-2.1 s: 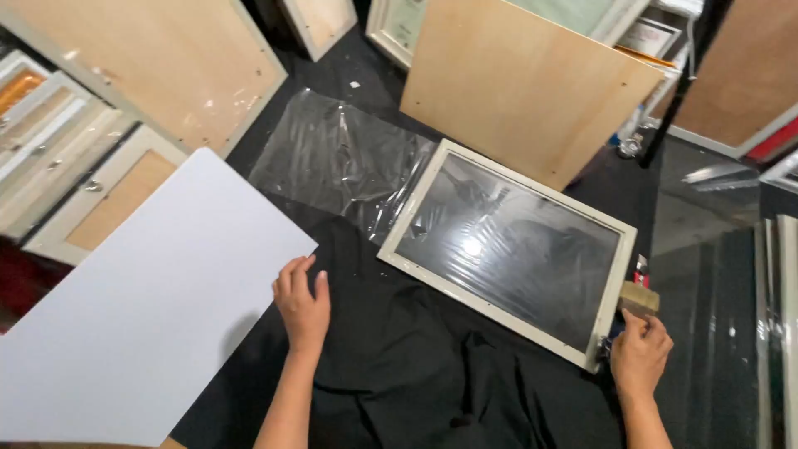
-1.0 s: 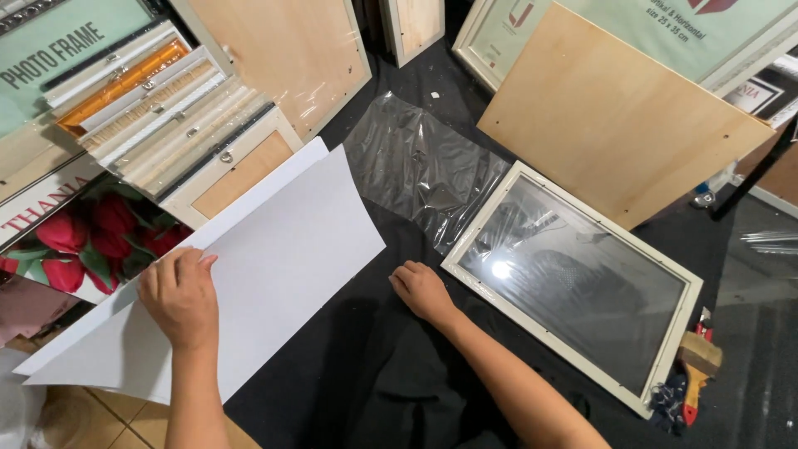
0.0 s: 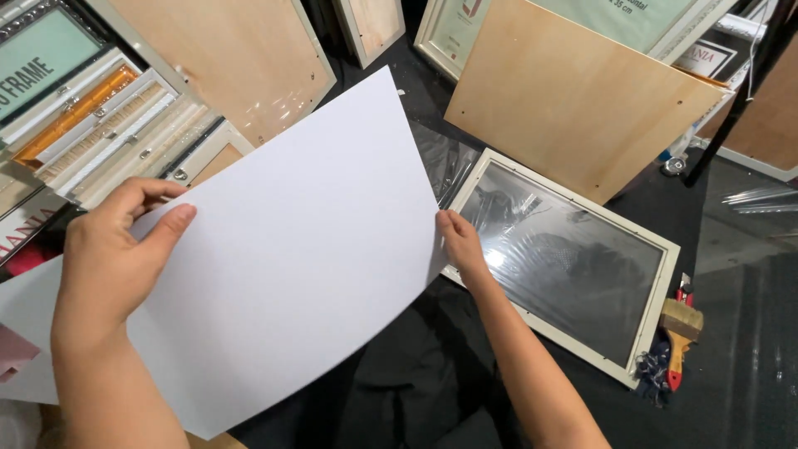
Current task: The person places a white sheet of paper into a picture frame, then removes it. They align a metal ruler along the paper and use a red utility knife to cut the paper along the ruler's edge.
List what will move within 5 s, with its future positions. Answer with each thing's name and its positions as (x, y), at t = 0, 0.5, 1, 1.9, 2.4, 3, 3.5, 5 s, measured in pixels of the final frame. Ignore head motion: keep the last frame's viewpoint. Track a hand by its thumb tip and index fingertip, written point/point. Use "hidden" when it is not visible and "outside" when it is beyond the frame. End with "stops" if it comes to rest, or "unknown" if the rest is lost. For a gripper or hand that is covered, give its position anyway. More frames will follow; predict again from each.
white sheet of paper: (287, 256) (429, 320) (415, 328) (553, 257) (552, 251) stops
left hand: (185, 210)/(179, 196) (342, 278)/(322, 250) (296, 367)/(285, 349) (443, 245)/(447, 224) (432, 249)/(434, 233) (432, 250)/(434, 235) (433, 252)/(434, 236) (458, 282)/(452, 257)
right hand: (440, 212)/(439, 231) (558, 320)/(554, 317) (560, 331)/(558, 324) (649, 336)/(655, 336) (644, 333)/(653, 332) stops

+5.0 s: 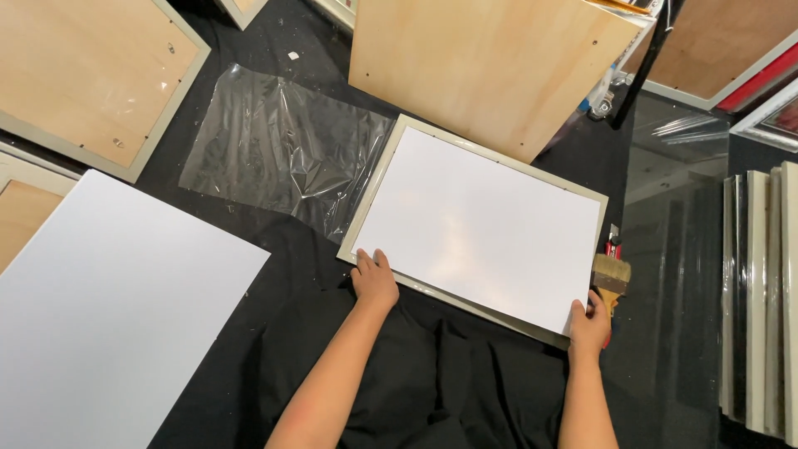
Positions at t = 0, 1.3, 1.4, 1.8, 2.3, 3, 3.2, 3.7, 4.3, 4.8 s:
left hand: (383, 281)/(376, 252) (382, 280)/(376, 247) (383, 279)/(376, 248) (368, 245)/(348, 235) (367, 241)/(360, 225) (355, 242)/(345, 236) (354, 242)/(346, 239) (353, 241)/(342, 241) (357, 241)/(334, 223) (360, 250)/(333, 231)
right hand: (576, 301)/(590, 293) (577, 300)/(589, 291) (576, 300)/(588, 291) (578, 305)/(583, 296) (576, 301)/(583, 290) (562, 307)/(573, 292) (564, 306)/(575, 291) (556, 303)/(566, 288) (550, 303)/(556, 297) (606, 334)/(606, 329)

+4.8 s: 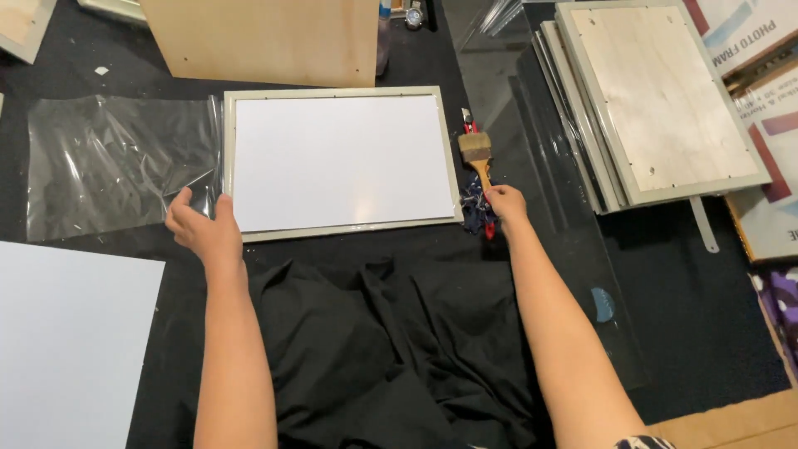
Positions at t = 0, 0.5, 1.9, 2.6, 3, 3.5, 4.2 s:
white sheet of paper: (340, 160) (340, 160) (343, 168) (350, 160) (342, 146) (312, 156) (309, 179)
wooden paintbrush with red tip: (480, 162) (477, 163) (431, 67) stops
left hand: (227, 202)/(191, 195) (261, 212)/(238, 207) (246, 207)/(227, 206) (228, 186)/(234, 185) (245, 172)/(247, 171) (270, 171)/(282, 158) (273, 173)/(291, 172)
right hand: (486, 193)/(487, 191) (474, 195)/(488, 193) (450, 156)/(452, 157) (467, 151)/(474, 145) (436, 158)/(439, 165) (362, 151)/(364, 157) (347, 152)/(347, 163)

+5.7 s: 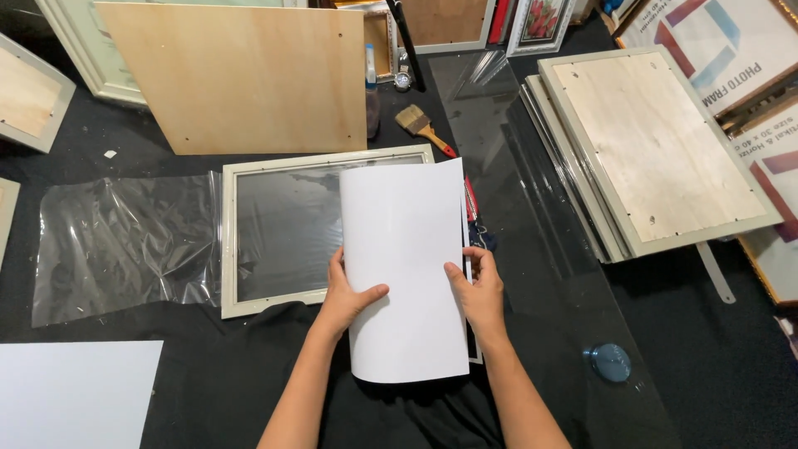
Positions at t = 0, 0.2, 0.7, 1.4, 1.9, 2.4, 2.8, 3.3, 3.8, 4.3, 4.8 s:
white sheet of paper: (404, 268) (400, 267) (383, 266) (396, 267) (399, 272) (398, 277) (398, 278) (398, 280) (399, 278) (383, 264) (412, 257)
left hand: (389, 286)/(344, 248) (392, 289)/(331, 241) (365, 275)/(322, 240) (392, 277)/(323, 241) (378, 281)/(335, 253) (378, 278)/(337, 257) (378, 278)/(338, 259) (379, 279)/(339, 262) (379, 267)/(347, 261) (352, 244)/(350, 233) (384, 252)/(370, 242)
right hand: (449, 263)/(465, 253) (444, 264)/(461, 253) (467, 264)/(462, 244) (446, 271)/(462, 248) (453, 271)/(453, 258) (456, 274)/(453, 260) (451, 275)/(451, 259) (450, 277)/(451, 262) (442, 268)/(441, 258) (429, 261)/(427, 247) (473, 244)/(468, 244)

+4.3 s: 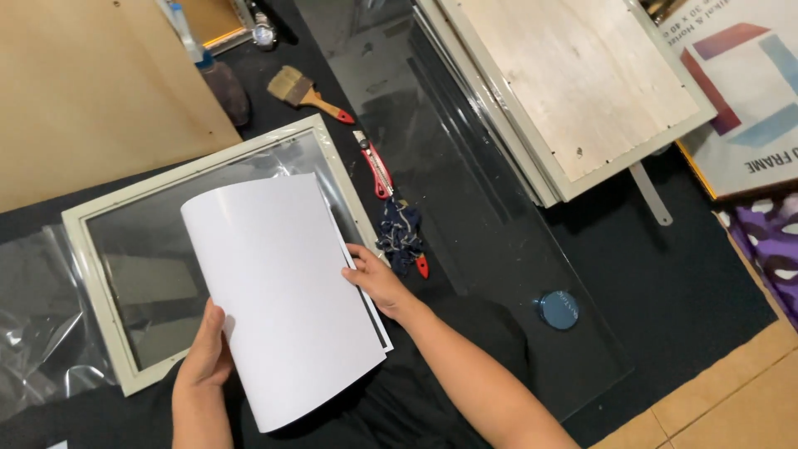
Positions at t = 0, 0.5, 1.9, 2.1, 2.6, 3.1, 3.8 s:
white sheet of paper: (284, 297) (317, 279) (321, 268) (326, 267) (341, 268) stops
metal ruler: (648, 191) (648, 191) (651, 217) (669, 253) (641, 207) (653, 233) (720, 335)
left hand: (217, 309)/(234, 273) (271, 294)/(265, 272) (277, 282)/(270, 266) (281, 280)/(273, 267) (291, 280)/(272, 265) stops
right hand: (344, 270)/(342, 249) (386, 242)/(386, 233) (671, 297)/(691, 278) (707, 354)/(725, 341) (625, 266)/(667, 244) (672, 305)/(689, 296) (741, 422)/(751, 426)

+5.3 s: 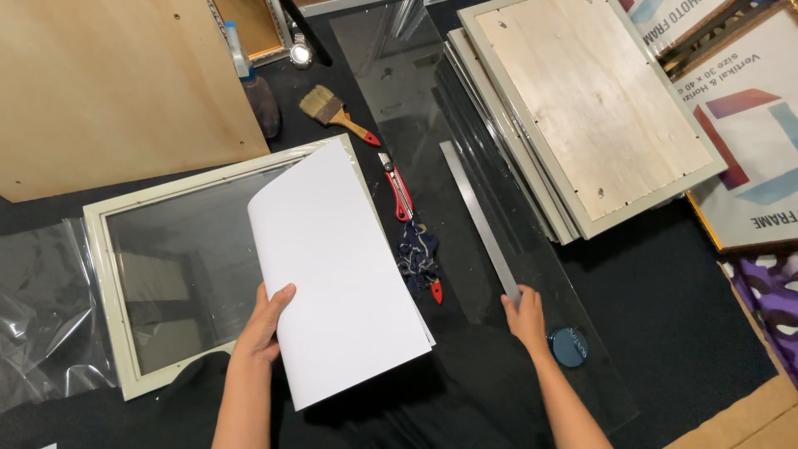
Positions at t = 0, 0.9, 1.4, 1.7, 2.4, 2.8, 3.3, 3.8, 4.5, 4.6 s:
white sheet of paper: (337, 274) (388, 200) (425, 174) (454, 169) (432, 200) (426, 207) (421, 204) stops
metal ruler: (481, 227) (500, 301) (500, 301) (500, 301) (500, 301) (500, 301) (500, 301) (500, 301) (484, 243) (485, 244)
left hand: (299, 282)/(284, 273) (352, 208)/(316, 186) (383, 178)/(350, 154) (417, 176)/(371, 147) (408, 200)/(370, 185) (393, 206)/(382, 177) (460, 222)/(470, 195) (456, 225)/(457, 200) (457, 231)/(455, 200) (459, 233)/(456, 200)
right hand: (505, 294)/(519, 289) (440, 224)/(431, 229) (466, 221)/(447, 228) (478, 207)/(448, 219) (528, 222)/(475, 226) (472, 236)/(474, 229) (466, 233)/(467, 232) (469, 232)/(472, 222) (484, 275)/(495, 267) (483, 276)/(494, 272)

